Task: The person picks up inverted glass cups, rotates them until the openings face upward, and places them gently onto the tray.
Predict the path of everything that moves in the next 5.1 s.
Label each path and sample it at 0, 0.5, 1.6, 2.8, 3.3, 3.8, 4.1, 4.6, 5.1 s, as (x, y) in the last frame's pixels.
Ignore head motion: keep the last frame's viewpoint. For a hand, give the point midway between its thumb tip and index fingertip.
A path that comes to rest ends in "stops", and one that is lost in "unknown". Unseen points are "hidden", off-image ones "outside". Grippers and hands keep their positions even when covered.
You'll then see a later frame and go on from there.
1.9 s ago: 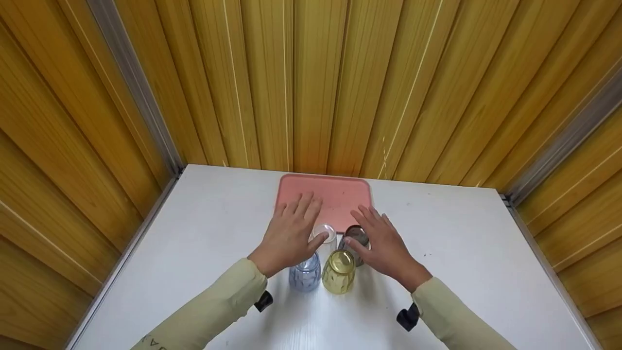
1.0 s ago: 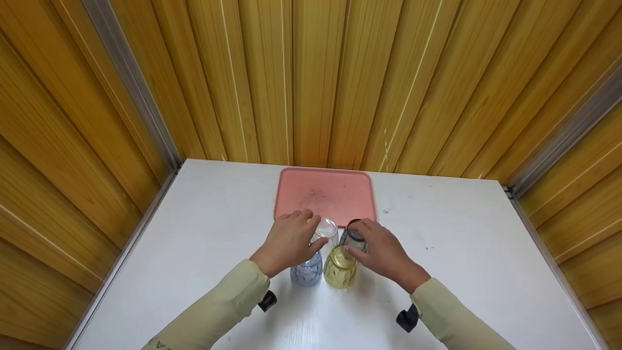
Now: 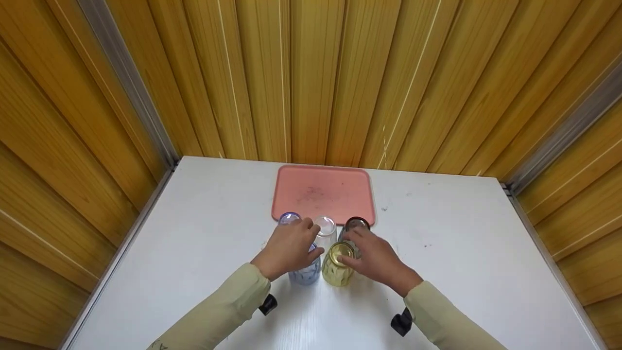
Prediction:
left hand: (325, 246) (325, 250) (322, 253) (324, 258) stops

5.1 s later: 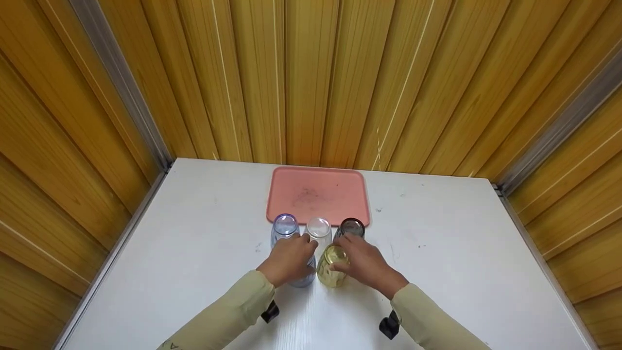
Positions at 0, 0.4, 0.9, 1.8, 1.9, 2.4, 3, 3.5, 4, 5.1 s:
light blue faceted glass: (303, 273) (303, 273) (303, 271) (304, 270) (304, 270) (304, 269) (304, 267) (307, 267) (311, 264) (317, 259)
left hand: (317, 263) (317, 263) (315, 263) (316, 263) (317, 263) (317, 261) (317, 258) (320, 258) (324, 253) (326, 246)
right hand: (336, 260) (336, 260) (336, 260) (336, 260) (335, 259) (331, 261) (325, 265) (317, 269) (315, 265) (323, 263)

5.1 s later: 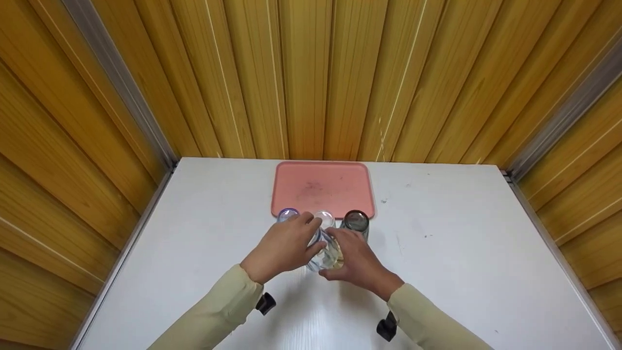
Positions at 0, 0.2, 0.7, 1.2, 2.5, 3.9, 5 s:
left hand: (329, 238) (332, 240) (328, 253) (330, 257) (325, 251) (335, 252) (337, 247)
right hand: (328, 255) (329, 256) (330, 258) (331, 259) (331, 251) (336, 251) (337, 239)

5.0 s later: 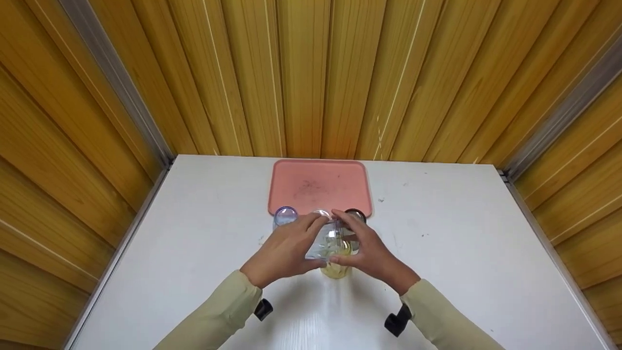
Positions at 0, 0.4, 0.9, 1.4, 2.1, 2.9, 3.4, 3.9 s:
light blue faceted glass: (327, 242) (326, 240) (326, 239) (328, 238) (335, 232) (347, 218) (356, 207) (362, 200)
left hand: (334, 246) (335, 244) (334, 244) (336, 243) (332, 238) (331, 233) (335, 236) (339, 240)
right hand: (334, 238) (333, 237) (334, 236) (335, 236) (343, 229) (356, 214) (366, 204) (370, 199)

